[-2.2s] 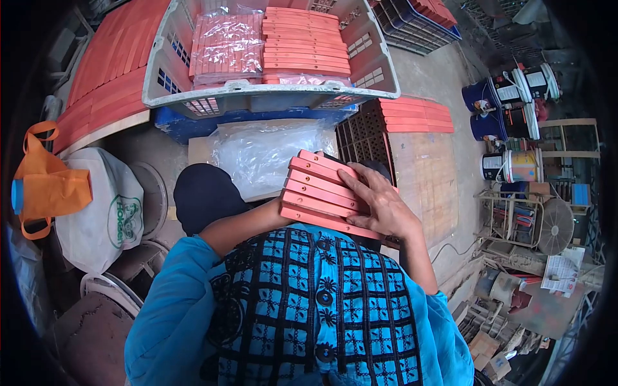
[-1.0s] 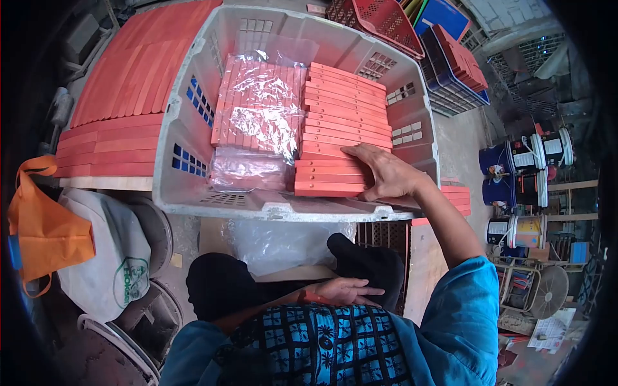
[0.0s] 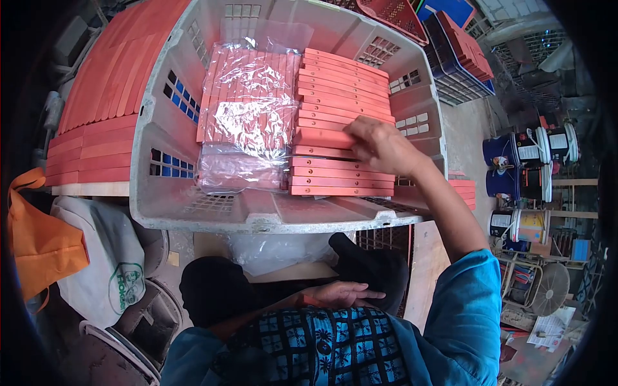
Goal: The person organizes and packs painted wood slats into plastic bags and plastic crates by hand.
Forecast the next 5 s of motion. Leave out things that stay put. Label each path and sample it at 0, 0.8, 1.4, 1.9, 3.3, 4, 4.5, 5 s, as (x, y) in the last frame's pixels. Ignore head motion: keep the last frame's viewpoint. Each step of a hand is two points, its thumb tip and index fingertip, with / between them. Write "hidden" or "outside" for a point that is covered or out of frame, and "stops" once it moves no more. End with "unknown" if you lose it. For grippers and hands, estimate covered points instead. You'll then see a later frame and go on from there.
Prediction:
red wood slat: hidden (314, 299) (316, 298) (340, 324) (413, 289) (413, 275) (452, 272) (283, 90)
red wood slat: (343, 140) (297, 143) (344, 82) (366, 305) (420, 281) (419, 272) (460, 270) (293, 89)
right hand: (359, 149)/(348, 132) (305, 148)/(295, 140) (341, 118)/(348, 84) (365, 327)/(365, 306) (442, 292)/(439, 259) (440, 277)/(434, 248) (469, 285)/(469, 249) (275, 74)/(292, 49)

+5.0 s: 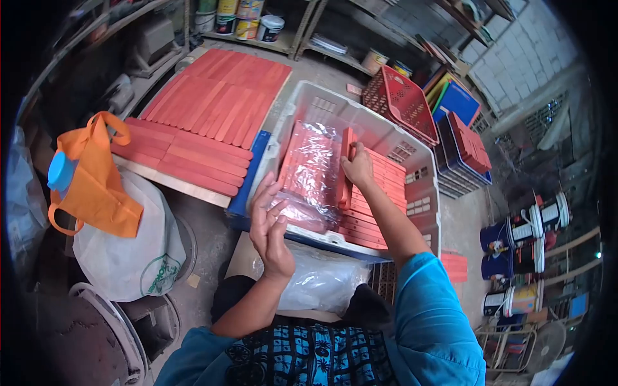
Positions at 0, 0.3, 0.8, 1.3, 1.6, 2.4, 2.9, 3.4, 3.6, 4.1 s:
clear plastic bag of red slats: (312, 162) (312, 162) (308, 160) (308, 161) (309, 160) (317, 165) (313, 163) (330, 163) stops
left hand: (278, 218)/(277, 184) (255, 210)/(254, 176) (259, 213)/(262, 178) (256, 210)/(260, 176) (259, 211)/(262, 177) (315, 174)/(323, 156) (290, 187)/(298, 162) (294, 182)/(298, 163) (298, 179)/(304, 162) (304, 172)/(310, 158)
right hand: (342, 157)/(353, 143) (337, 164)/(347, 155) (292, 172)/(287, 164) (290, 168)/(289, 165) (286, 165)/(289, 163) (336, 165)/(341, 146) (332, 189)/(334, 165) (425, 198)/(436, 180) (462, 253)/(467, 248) (421, 262)/(428, 260)

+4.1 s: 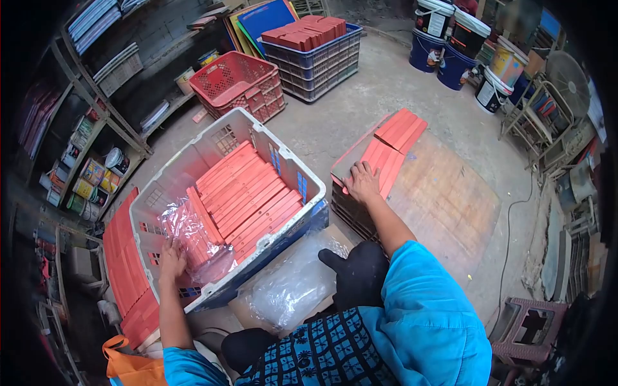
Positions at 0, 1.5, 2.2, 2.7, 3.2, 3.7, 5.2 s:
bunch of six red wood slats: (378, 170) (435, 206) stops
left hand: (182, 254)/(178, 240) (398, 199)/(400, 195) (401, 190)/(400, 191) (397, 187)/(400, 193) (400, 186)/(399, 187) (403, 179)/(402, 186) (398, 191)/(397, 192)
right hand: (345, 180)/(354, 168) (444, 243)/(448, 238) (453, 237)/(454, 232) (453, 241)/(454, 232) (456, 239)/(457, 229) (456, 234)/(456, 230) (449, 210)/(448, 199)

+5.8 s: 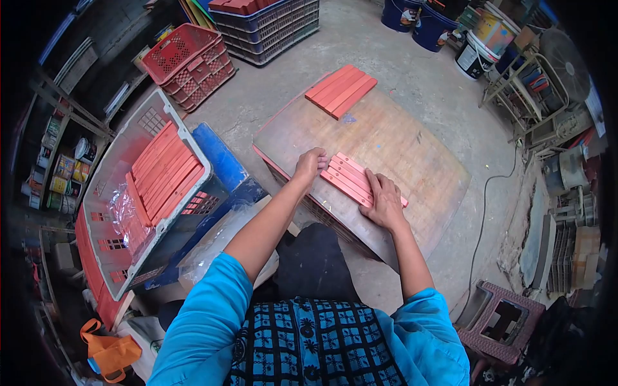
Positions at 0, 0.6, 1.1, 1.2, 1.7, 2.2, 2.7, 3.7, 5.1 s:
bunch of six red wood slats: (362, 183) (285, 218) (214, 239) (212, 241) (220, 245) (183, 262) (183, 262) hidden (266, 143)
left hand: (321, 149)/(327, 154) (247, 252)/(253, 246) (197, 278)/(204, 262) (190, 284)/(196, 267) (169, 294)/(174, 273) (167, 298)/(170, 277) (164, 300)/(166, 279) (162, 297)/(160, 276) (181, 299)/(183, 278)
right hand: (365, 207)/(371, 170) (357, 211)/(363, 168) (358, 206)/(364, 161) (360, 206)/(366, 161) (370, 201)/(375, 161) (358, 162)/(363, 122) (127, 218)/(117, 215) (140, 232)/(131, 232) (264, 153)/(283, 114)

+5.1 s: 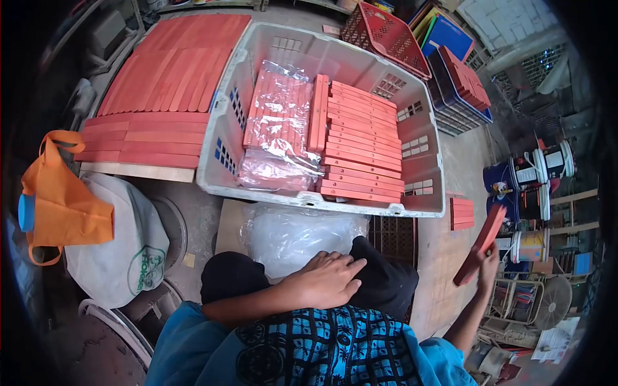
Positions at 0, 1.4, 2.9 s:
bunch of six red wood slats: (481, 245) (293, 112) (331, 114)
left hand: (354, 283)/(359, 260) (330, 283)/(334, 269) (353, 258)/(351, 243)
right hand: (476, 248)/(488, 237) (273, 105)/(308, 88) (458, 218)/(472, 225)

